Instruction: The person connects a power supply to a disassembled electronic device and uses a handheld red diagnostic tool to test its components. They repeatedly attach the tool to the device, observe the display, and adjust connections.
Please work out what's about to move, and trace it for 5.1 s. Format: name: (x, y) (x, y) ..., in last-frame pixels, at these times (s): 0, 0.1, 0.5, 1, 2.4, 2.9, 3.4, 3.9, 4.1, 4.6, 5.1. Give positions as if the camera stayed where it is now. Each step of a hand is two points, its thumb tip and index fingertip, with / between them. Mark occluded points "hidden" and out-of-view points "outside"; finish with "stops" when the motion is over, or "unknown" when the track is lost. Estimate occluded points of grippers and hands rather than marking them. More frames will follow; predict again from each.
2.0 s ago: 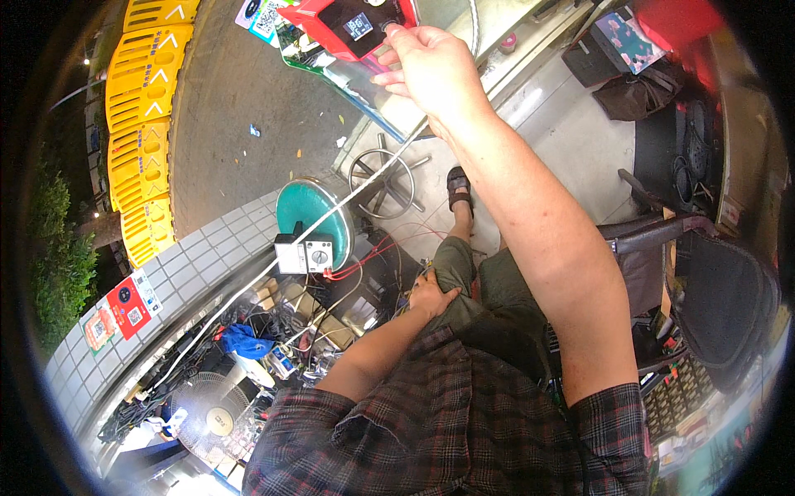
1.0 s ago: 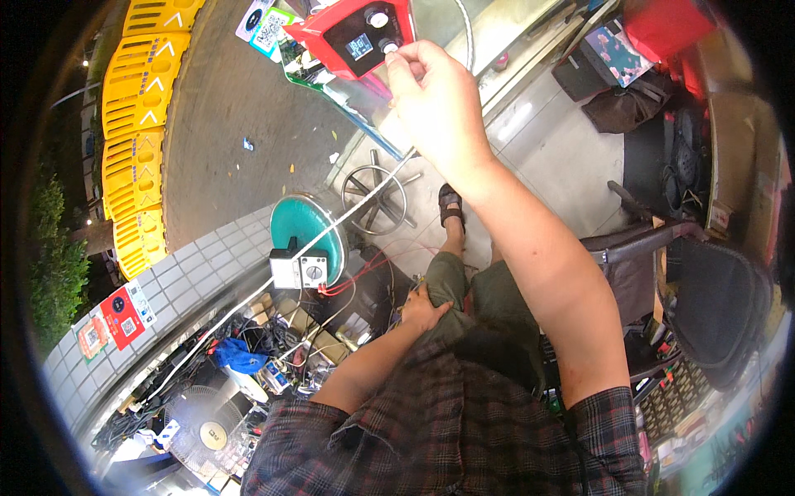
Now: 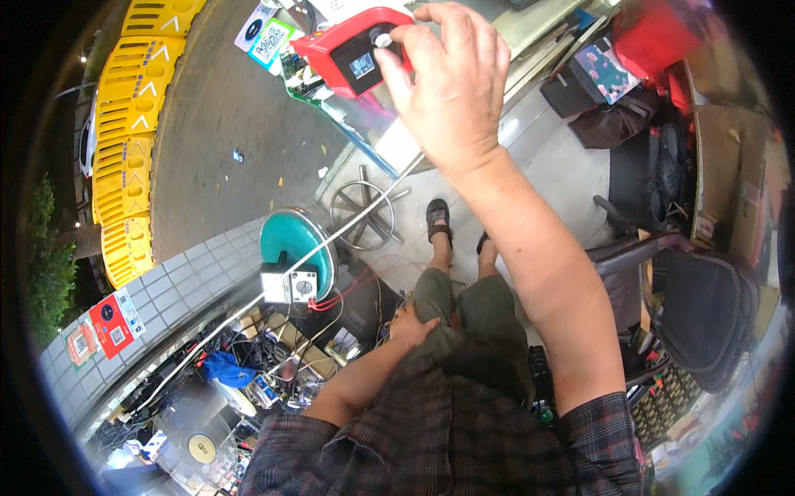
right hand: (383, 60)/(399, 40) (396, 54)/(410, 39) (391, 47)/(408, 32) (397, 50)/(403, 31) (393, 48)/(405, 31) (409, 67)/(420, 59) (394, 63)/(382, 89) (395, 66)/(384, 87) (395, 66)/(383, 88) (399, 42)/(386, 68) (382, 40)/(383, 61)

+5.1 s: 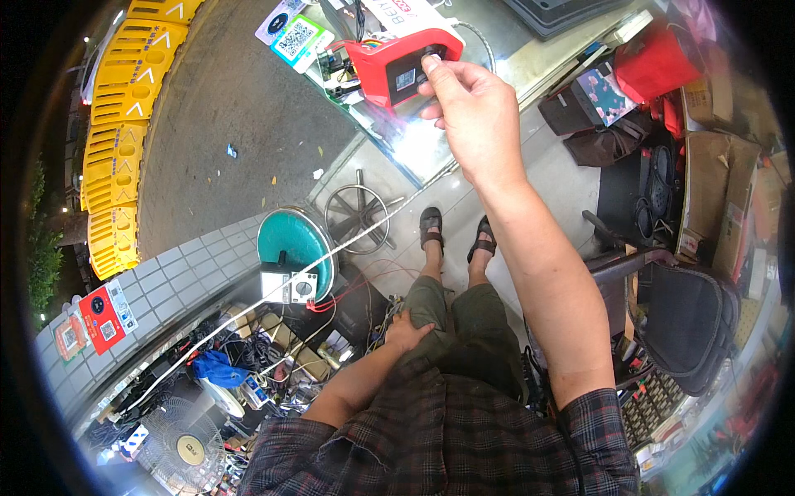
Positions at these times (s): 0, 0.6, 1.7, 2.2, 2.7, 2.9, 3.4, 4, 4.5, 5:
left hand: (433, 327)/(403, 308) (433, 327)/(403, 308) (433, 328)/(403, 308) (430, 323)/(403, 308) (431, 321)/(401, 305) (432, 321)/(402, 303) (405, 294)/(391, 292) (255, 133)/(273, 129) outside (273, 5)/outside
right hand: (428, 57)/(420, 75) (438, 70)/(422, 90) (427, 81)/(409, 100) (477, 253)/(470, 258) (479, 324)/(484, 314) (485, 319)/(490, 310) (519, 259)/(521, 254) (522, 48)/(525, 45) (532, 68)/(523, 54) (547, 79)/(534, 62)

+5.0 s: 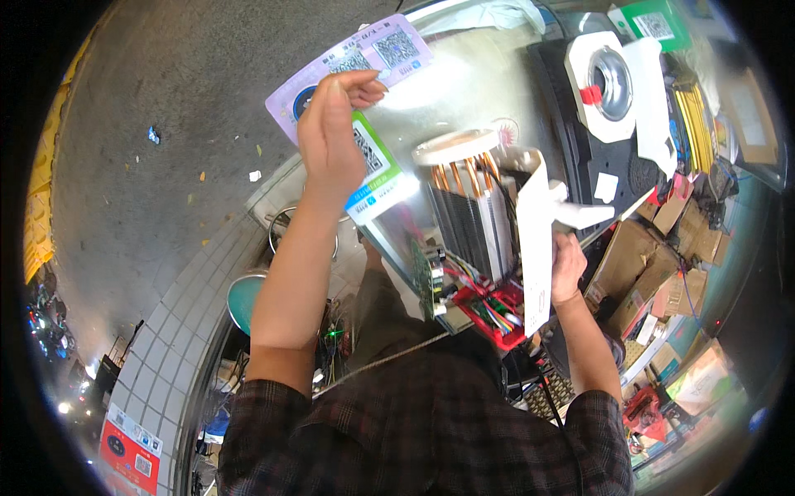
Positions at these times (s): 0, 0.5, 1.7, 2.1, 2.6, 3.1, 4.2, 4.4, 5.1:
left hand: (327, 86)/(374, 75) (330, 102)/(381, 83) (442, 195)/(455, 145) (437, 184)/(448, 143) (431, 154)/(440, 133) (393, 105)/(408, 82) (202, 157)/(229, 132) (187, 369)/(201, 363) (432, 366)/(437, 361)
right hand: (554, 243)/(554, 233) (555, 256)/(558, 248) (551, 257)/(559, 237) (547, 250)/(559, 236) (558, 238)/(557, 231) (557, 233)/(555, 224) (554, 232)/(552, 219) stops

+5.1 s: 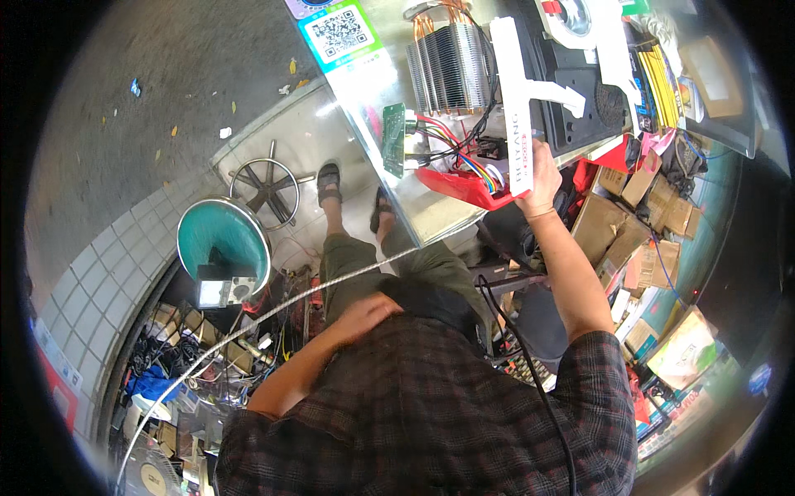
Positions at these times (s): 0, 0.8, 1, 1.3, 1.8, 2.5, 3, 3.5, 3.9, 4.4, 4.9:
left hand: (393, 312)/(399, 310) (386, 289)/(352, 284) (382, 293)/(350, 295) (381, 288)/(349, 294) (376, 293)/(349, 295) (323, 366)/(309, 367) (316, 360)/(310, 362) (313, 359)/(304, 358) (299, 360)/(293, 363) (287, 362)/(291, 372) (292, 350)/(279, 356)
right hand: (527, 157)/(526, 140) (516, 158)/(515, 143) (517, 155)/(514, 144) (517, 151)/(514, 141) (522, 148)/(519, 140) (526, 163)/(525, 153) (458, 291)/(465, 277) (463, 269)/(472, 255) (456, 261)/(469, 250) (453, 246)/(461, 241) (445, 249)/(450, 237)

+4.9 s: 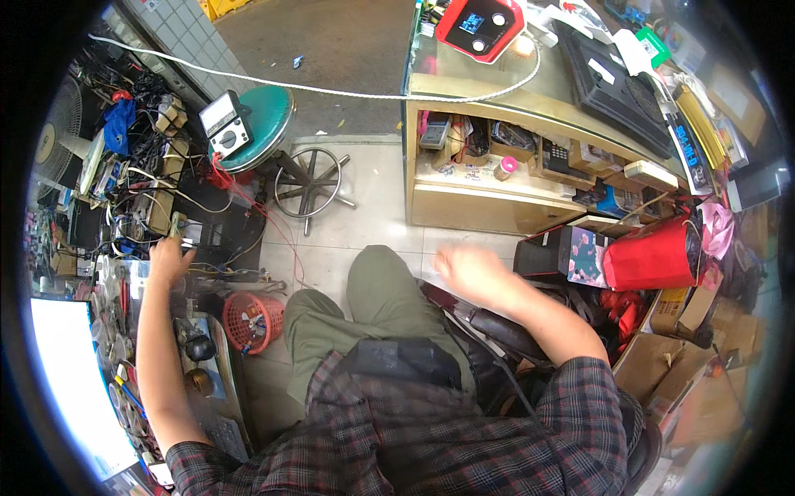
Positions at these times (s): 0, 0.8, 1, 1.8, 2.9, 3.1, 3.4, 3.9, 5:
left hand: (194, 249)/(181, 243) (345, 302)/(343, 301) stops
right hand: (435, 262)/(448, 266) (491, 45)/(464, 49) (491, 45)/(470, 51) (486, 43)/(473, 49) (502, 56)/(507, 32) (510, 45)/(512, 20) (504, 46)/(506, 17) stops

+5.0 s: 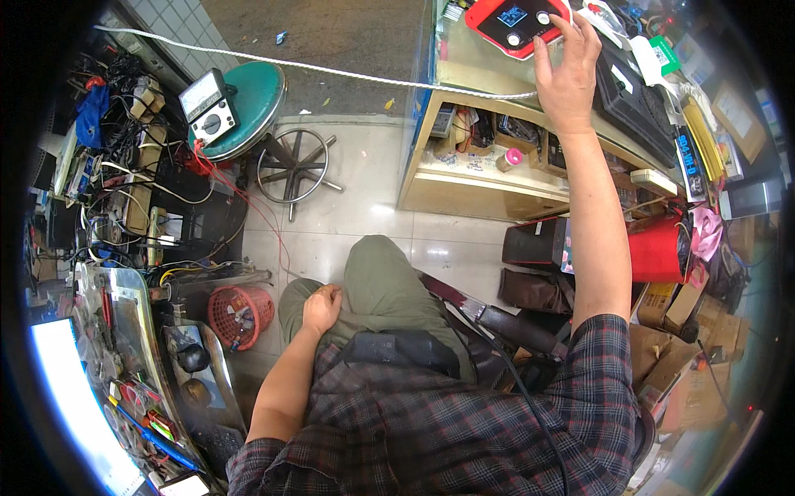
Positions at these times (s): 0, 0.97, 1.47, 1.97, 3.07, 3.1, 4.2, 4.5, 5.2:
right hand: (535, 40)/(551, 16) (547, 43)/(552, 16) (549, 44)/(558, 16) (541, 33)/(572, 9) (542, 20)/outside (542, 20)/outside (519, 39)/outside (513, 43)/outside (524, 55)/outside

